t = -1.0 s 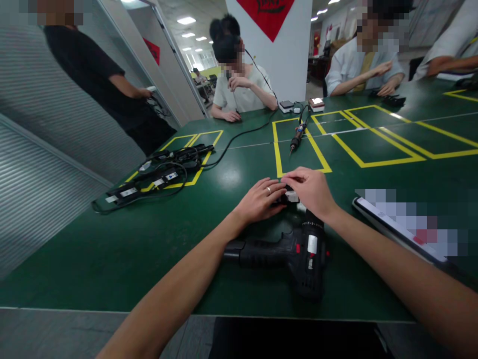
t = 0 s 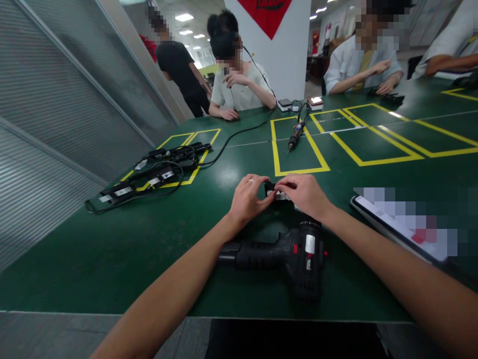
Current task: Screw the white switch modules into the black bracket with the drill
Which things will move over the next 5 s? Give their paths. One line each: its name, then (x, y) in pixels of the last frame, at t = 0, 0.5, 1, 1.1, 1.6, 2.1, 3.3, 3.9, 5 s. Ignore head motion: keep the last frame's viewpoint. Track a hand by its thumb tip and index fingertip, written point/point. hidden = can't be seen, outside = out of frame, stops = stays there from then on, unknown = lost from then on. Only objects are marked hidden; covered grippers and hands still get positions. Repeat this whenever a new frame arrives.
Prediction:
small black plastic clip: hidden hidden (270, 187) (270, 186) (195, 204) (177, 208) (182, 209) (180, 216) (182, 213)
left hand: (272, 192)/(271, 181) (273, 194)/(273, 181) (272, 196)/(274, 183) (271, 194)/(272, 182) (206, 207)/(201, 202) (185, 212)/(179, 202) (185, 215)/(184, 206) (184, 217)/(182, 209) (275, 199)/(270, 175)

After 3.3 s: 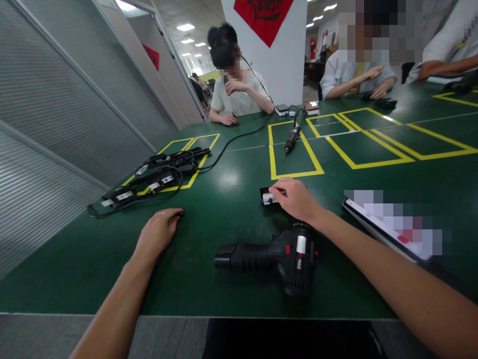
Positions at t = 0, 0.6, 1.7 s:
left hand: (183, 218)/(183, 210) (182, 221)/(180, 213) (269, 202)/(264, 179)
right hand: (272, 189)/(271, 197) (275, 185)/(273, 191) (279, 190)/(274, 186)

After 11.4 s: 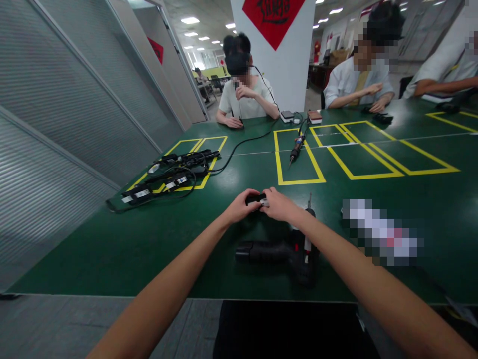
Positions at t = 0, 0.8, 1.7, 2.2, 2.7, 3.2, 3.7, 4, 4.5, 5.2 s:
black cordless drill: (297, 252) (299, 251) (385, 281) (360, 276) (351, 262) (350, 257) stops
black bracket with white switch modules: (261, 203) (283, 198) (283, 198) (287, 199) stops
left hand: (260, 202)/(261, 194) (282, 275)/(281, 243) (315, 287)/(316, 260) (286, 210)/(290, 195) (278, 205)/(287, 197) stops
right hand: (263, 208)/(264, 196) (345, 237)/(342, 220) (362, 286)/(344, 258) (350, 283)/(336, 276) (347, 271)/(331, 264) (347, 270)/(332, 266) (347, 267)/(334, 263) stops

